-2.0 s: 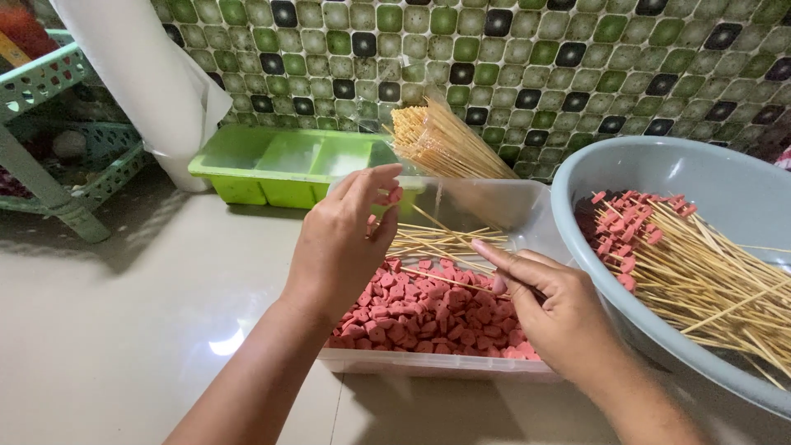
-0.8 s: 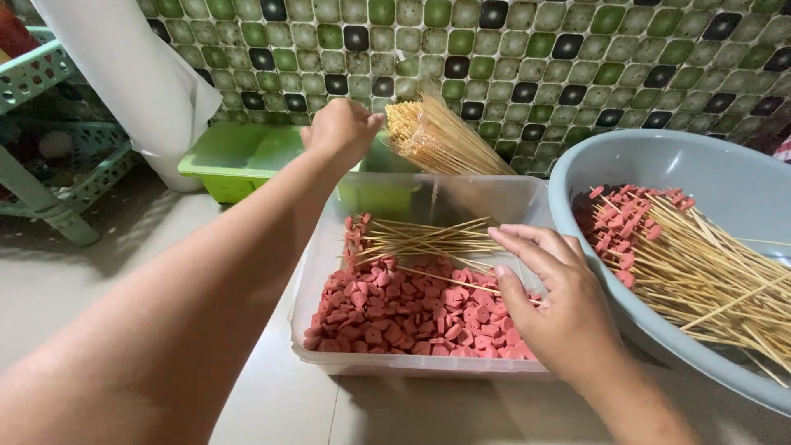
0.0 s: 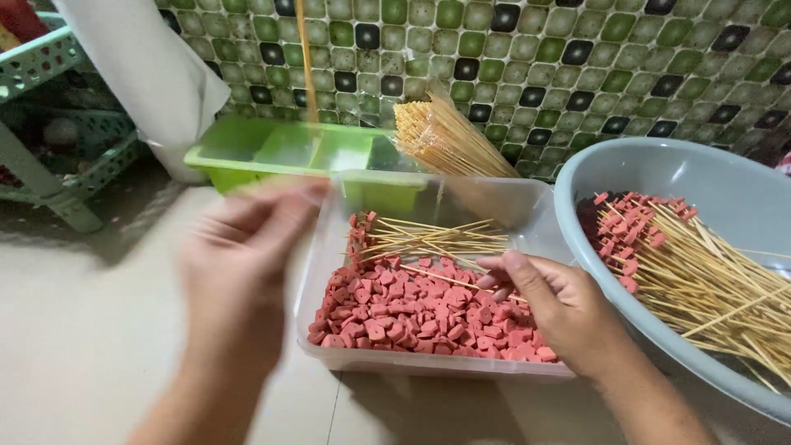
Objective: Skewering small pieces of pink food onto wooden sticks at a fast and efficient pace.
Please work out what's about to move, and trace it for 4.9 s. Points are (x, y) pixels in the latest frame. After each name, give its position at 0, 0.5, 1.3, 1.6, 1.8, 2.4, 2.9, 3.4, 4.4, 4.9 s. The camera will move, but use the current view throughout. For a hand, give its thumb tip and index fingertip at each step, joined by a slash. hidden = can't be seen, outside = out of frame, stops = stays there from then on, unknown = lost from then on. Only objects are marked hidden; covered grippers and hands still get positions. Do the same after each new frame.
wooden skewer: (307, 68) (576, 202) (561, 191) (525, 190) (509, 199) (489, 215) (456, 231) (458, 230) hidden hidden
left hand: (322, 197)/(324, 190) (460, 308)/(454, 294) (434, 334)/(435, 330) (444, 316)/(444, 307) (454, 337)/(454, 307) (435, 295)/(441, 270) (383, 181)/(387, 172) (388, 184)/(387, 166) (400, 204)/(387, 183) (397, 128)/(388, 128)
right hand: (511, 259)/(476, 263) (534, 254)/(508, 279) (536, 246)/(509, 258) (532, 251)/(507, 235) (524, 255)/(503, 239) (516, 263)/(496, 231) (499, 279)/(478, 245) (501, 280)/(480, 246) (519, 263)/(511, 221) (515, 262)/(505, 224)

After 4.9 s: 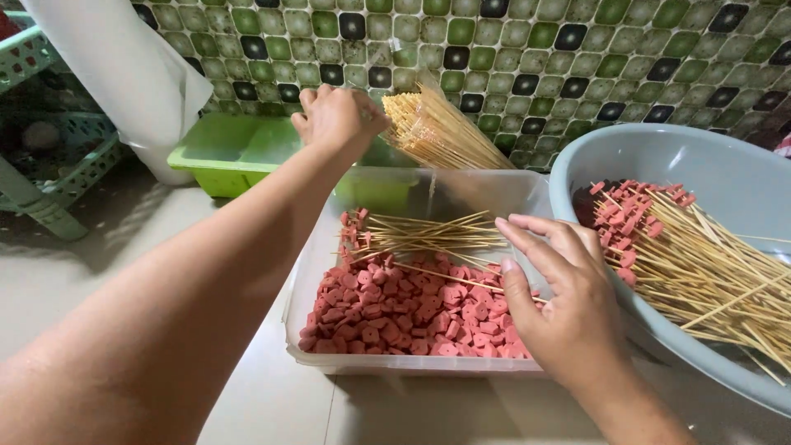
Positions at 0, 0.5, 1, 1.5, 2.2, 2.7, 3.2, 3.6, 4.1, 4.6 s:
wooden skewer: hidden (334, 72) (542, 254) (563, 196) (503, 198) (445, 241) (446, 244) (449, 246) hidden hidden
left hand: (387, 121)/(379, 122) (254, 3)/(264, 11) (482, 324)/(477, 331) (449, 333)/(442, 323) (410, 276)/(423, 259) (368, 201)/(373, 196) (372, 207)/(376, 199) (382, 226)/(379, 191) (382, 231)/(382, 231) (375, 122)/(377, 137)
right hand: (510, 261)/(499, 221) (500, 269)/(486, 247) (535, 246)/(483, 267) (538, 243)/(509, 268) (523, 248)/(495, 248) (498, 285)/(469, 247) (498, 288)/(467, 252) (496, 288)/(466, 253) (494, 274)/(492, 221) (490, 275)/(486, 226)

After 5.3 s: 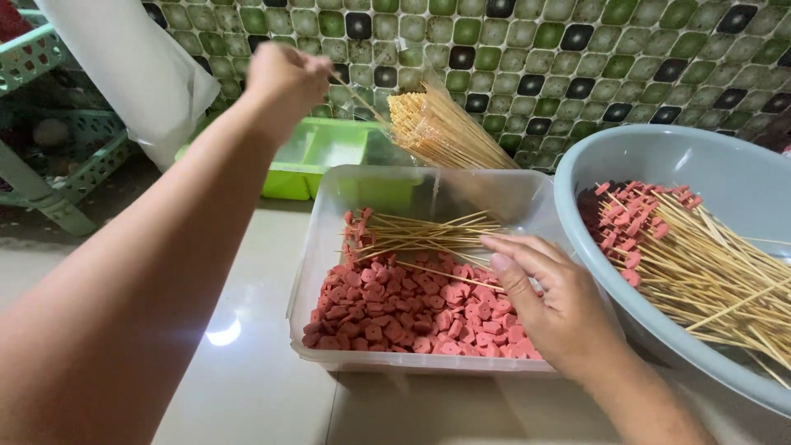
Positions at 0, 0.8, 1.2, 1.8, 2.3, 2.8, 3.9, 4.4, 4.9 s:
wooden skewer: (362, 101) (543, 200) (490, 200) (469, 232) (449, 241) (449, 243) hidden hidden hidden
wooden skewer: hidden hidden hidden hidden hidden hidden hidden (347, 84) (528, 263)
left hand: (331, 66)/(331, 86) (486, 342)/(471, 291) (419, 320)/(419, 320) (428, 318)/(435, 305) (366, 198)/(367, 182) (368, 200)/(372, 182) (376, 121)/(377, 115) (323, 43)/(315, 58) (465, 296)/(466, 298)
right hand: (497, 262)/(479, 243) (519, 258)/(491, 288) (515, 261)/(490, 244) (507, 270)/(488, 259) (502, 284)/(471, 249) (503, 286)/(471, 251) (496, 274)/(494, 225) (499, 274)/(490, 237) (557, 235)/(489, 262)

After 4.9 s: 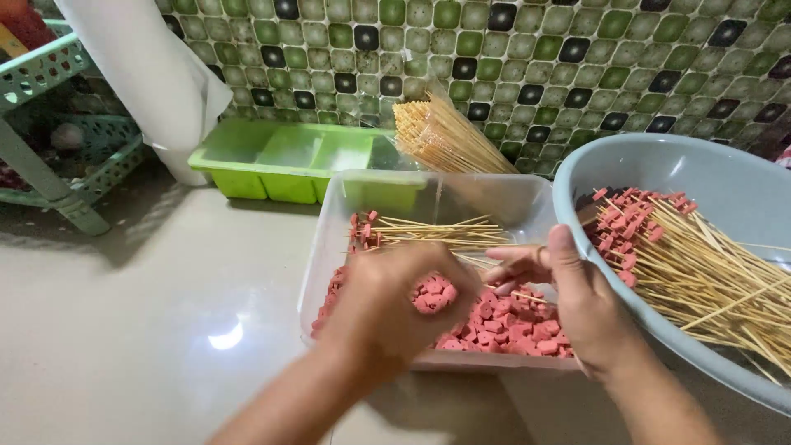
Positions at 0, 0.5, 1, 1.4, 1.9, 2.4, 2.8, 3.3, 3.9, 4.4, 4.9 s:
wooden skewer: (525, 257) (557, 204) (541, 201) (517, 208) (472, 227) (451, 247) (453, 247) (459, 255) stops
pink food slice: hidden hidden hidden hidden hidden (383, 196) (393, 202) (396, 209) (398, 218) (393, 223) (397, 225)
left hand: (465, 287)/(466, 287) (450, 326)/(435, 318) (451, 318)/(443, 317) (466, 328)/(451, 325) (398, 214)/(388, 200) (382, 199)/(384, 189) (396, 217)/(397, 197) (419, 231)/(393, 172) (395, 211)/(367, 165) (392, 207)/(362, 167) (390, 209)/(362, 174)
right hand: (552, 232)/(488, 259) (535, 240)/(504, 250) (525, 245)/(495, 244) (522, 247)/(493, 244) (507, 274)/(485, 230) (495, 286)/(463, 248) stops

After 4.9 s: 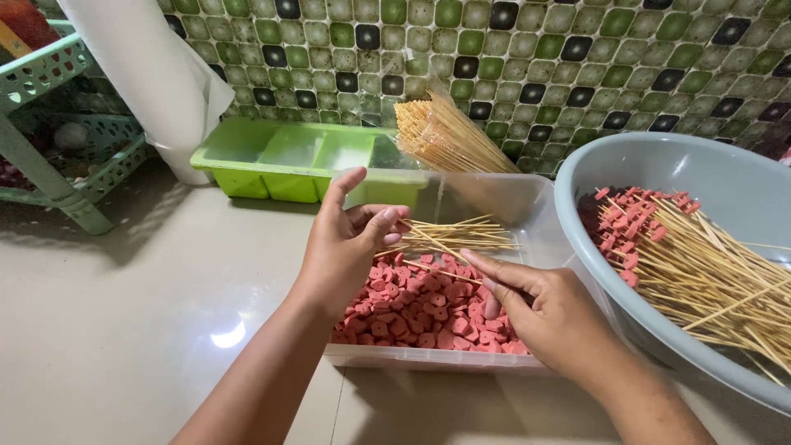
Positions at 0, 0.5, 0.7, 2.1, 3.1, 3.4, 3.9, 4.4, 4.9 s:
wooden skewer: hidden hidden hidden (345, 83) (469, 258) (470, 258) (467, 238) (471, 241) (472, 253)
left hand: (390, 209)/(363, 174) (419, 256)/(422, 263) (382, 219)/(384, 233) (281, 29)/(287, 42) (419, 308)/(409, 301) (412, 319)/(421, 314) (414, 318)/(419, 311) (416, 321)/(421, 311) (401, 332)/(429, 323)
right hand: (492, 287)/(463, 252) (488, 290)/(465, 263) (489, 279)/(481, 238) (487, 282)/(476, 244) (491, 286)/(485, 277) (495, 279)/(480, 267) (506, 277)/(496, 264) (507, 280)/(494, 268) (501, 284)/(492, 279)

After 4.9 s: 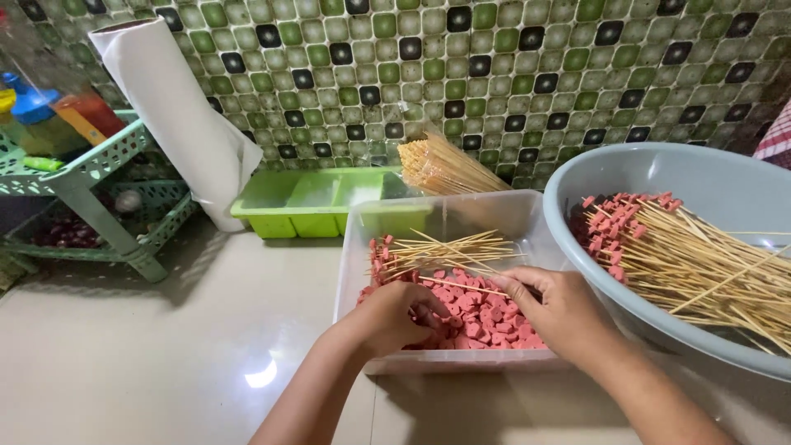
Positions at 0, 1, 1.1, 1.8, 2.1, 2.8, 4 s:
wooden skewer: (472, 261) (461, 267) (451, 267) (456, 278) (455, 278) (457, 284) hidden
pink food slice: hidden (413, 271) (410, 267) (398, 254) (399, 256) (397, 273) hidden
left hand: (419, 333)/(443, 324) (412, 272)/(419, 263) (411, 265)/(415, 257) (396, 255)/(398, 244) (396, 261)/(396, 247) (414, 274)/(415, 260) (396, 262)/(396, 254)
right hand: (498, 284)/(492, 281) (505, 279)/(485, 275) (501, 283)/(478, 274) (500, 299)/(473, 283) (502, 301)/(476, 285) (504, 303)/(481, 288) (503, 300)/(487, 258)

